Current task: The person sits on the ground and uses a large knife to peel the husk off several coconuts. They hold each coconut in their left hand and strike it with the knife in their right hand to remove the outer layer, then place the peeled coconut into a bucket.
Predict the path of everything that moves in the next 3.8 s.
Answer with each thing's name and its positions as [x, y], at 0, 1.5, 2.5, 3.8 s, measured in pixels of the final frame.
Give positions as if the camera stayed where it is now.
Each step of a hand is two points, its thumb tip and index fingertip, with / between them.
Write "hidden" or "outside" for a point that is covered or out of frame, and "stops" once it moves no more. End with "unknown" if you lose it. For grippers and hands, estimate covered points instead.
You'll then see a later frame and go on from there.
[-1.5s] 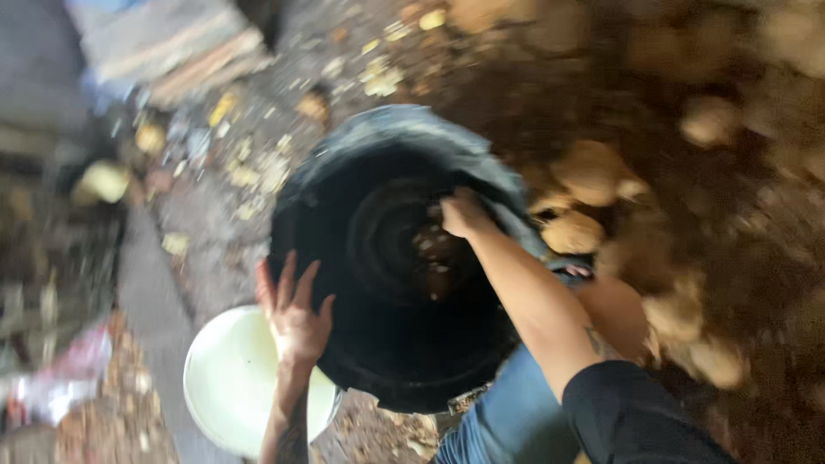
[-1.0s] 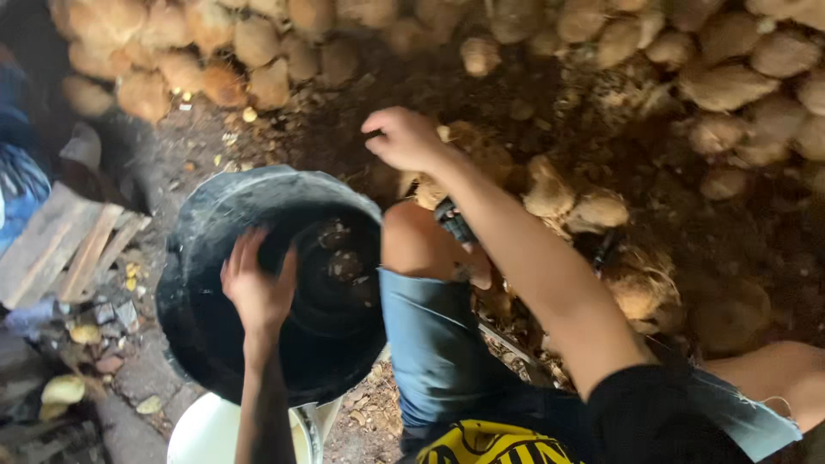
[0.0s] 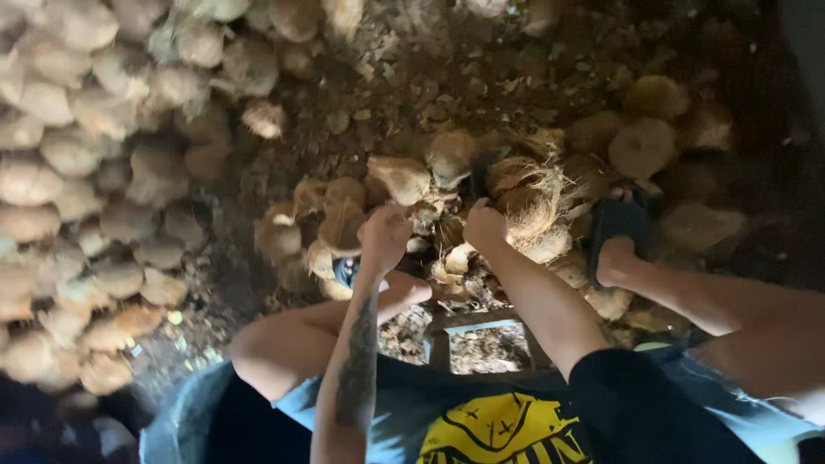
large curved knife with black handle: [480, 183] [581, 234] [547, 315] [521, 257]
brown hairy coconut: hidden [432, 246] [446, 270] [454, 318]
left hand: [411, 226]/[407, 211] [384, 233]/[409, 228] [440, 272]/[434, 255] [472, 333]/[481, 285]
right hand: [465, 232]/[487, 206] [554, 301]/[557, 304] [496, 375]/[501, 379] [482, 326]/[490, 306]

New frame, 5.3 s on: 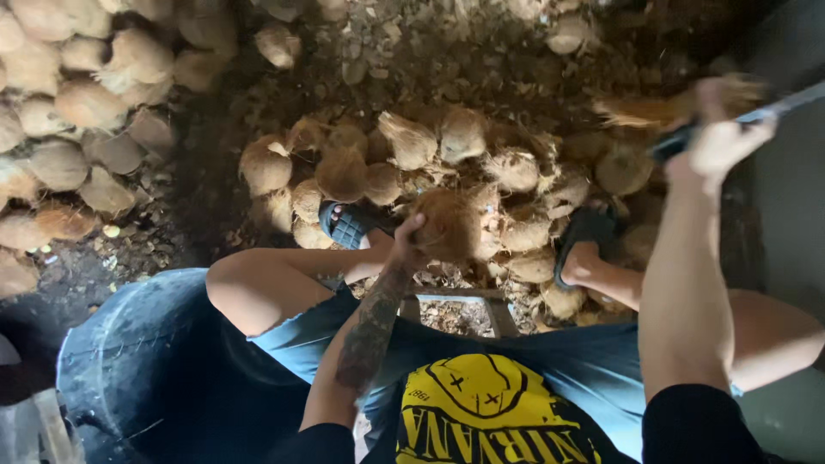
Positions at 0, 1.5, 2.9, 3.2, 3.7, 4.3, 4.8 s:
large curved knife with black handle: [754, 116] [524, 200] [452, 246] [515, 298] [475, 242] [461, 268] [454, 254]
brown hairy coconut: [445, 224] [429, 205] [429, 211] [429, 213] [428, 209] [425, 203] [416, 204]
left hand: [427, 222]/[450, 194] [408, 194]/[429, 196] [413, 187]/[430, 195] [405, 194]/[428, 200] [403, 194]/[427, 196] [402, 193]/[425, 197] [395, 187]/[416, 189]
right hand: [708, 75]/[777, 97] [492, 256]/[503, 261] [469, 309]/[466, 285] [481, 319]/[487, 326] [484, 306]/[488, 315] [485, 342]/[482, 332] [464, 316]/[459, 298]

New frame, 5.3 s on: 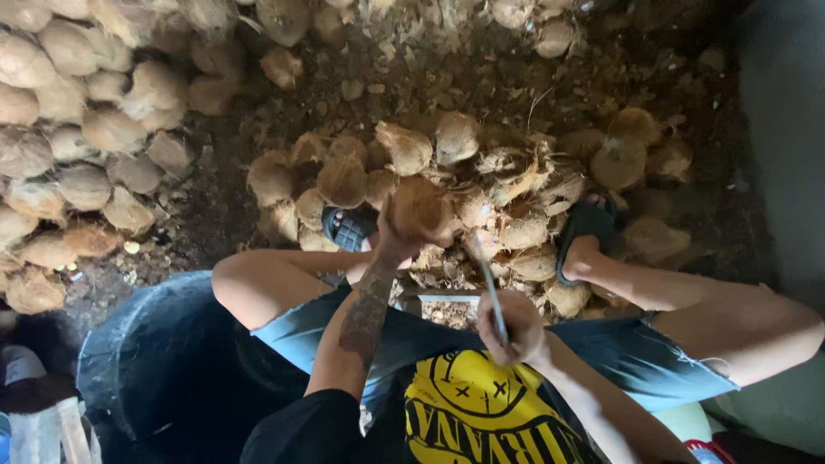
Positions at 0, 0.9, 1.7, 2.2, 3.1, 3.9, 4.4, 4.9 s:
large curved knife with black handle: [490, 286] [465, 272] [458, 316] [438, 255] [504, 243] [466, 250] [494, 244] [493, 259]
left hand: [388, 194]/[424, 198] [403, 200]/[423, 199] [396, 197]/[422, 201] [399, 193]/[426, 199] [410, 192]/[439, 195] [407, 189]/[432, 192] [390, 193]/[426, 193] [420, 190]/[442, 198]
right hand: [481, 330]/[482, 340] [471, 317]/[468, 294] [457, 311]/[464, 316] [467, 314]/[465, 283] [489, 290]/[490, 295] [476, 299]/[482, 296] [491, 292]/[496, 290] [494, 285]/[495, 287]

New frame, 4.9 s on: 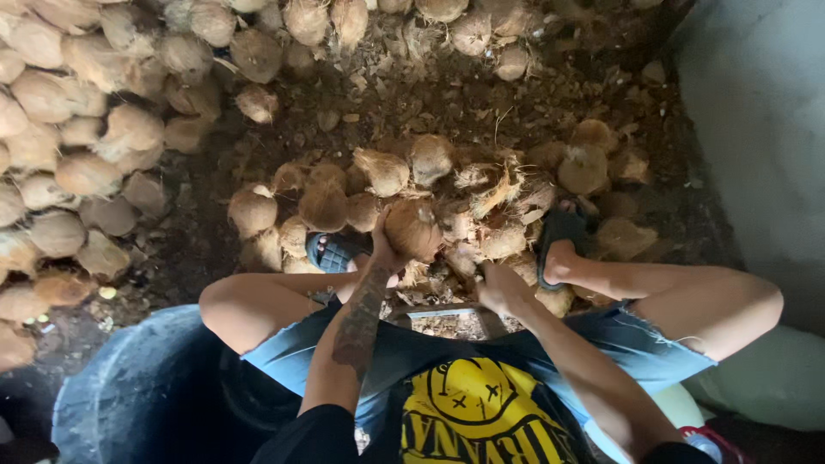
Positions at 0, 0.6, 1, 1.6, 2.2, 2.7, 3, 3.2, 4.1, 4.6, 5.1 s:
large curved knife with black handle: [474, 267] [446, 253] [429, 238] [499, 187] [462, 198] [250, 280] [245, 449] outside outside outside outside
brown hairy coconut: [412, 228] [410, 230] [412, 211] [405, 202] [315, 180] [78, 380] outside outside outside outside outside
piece of coconut shell: hidden hidden [424, 185] [488, 163] hidden hidden hidden hidden hidden hidden hidden
left hand: [399, 205]/[421, 212] [389, 204]/[417, 197] [383, 202]/[406, 183] [374, 197]/[392, 183] [284, 181]/[304, 159] [4, 452]/[47, 354] outside outside outside outside outside
right hand: [478, 291]/[480, 294] [469, 301]/[474, 300] [413, 269]/[410, 283] [528, 229]/[537, 221] [463, 259]/[465, 259] [318, 348]/[318, 342] [325, 462]/[324, 458] outside outside outside outside

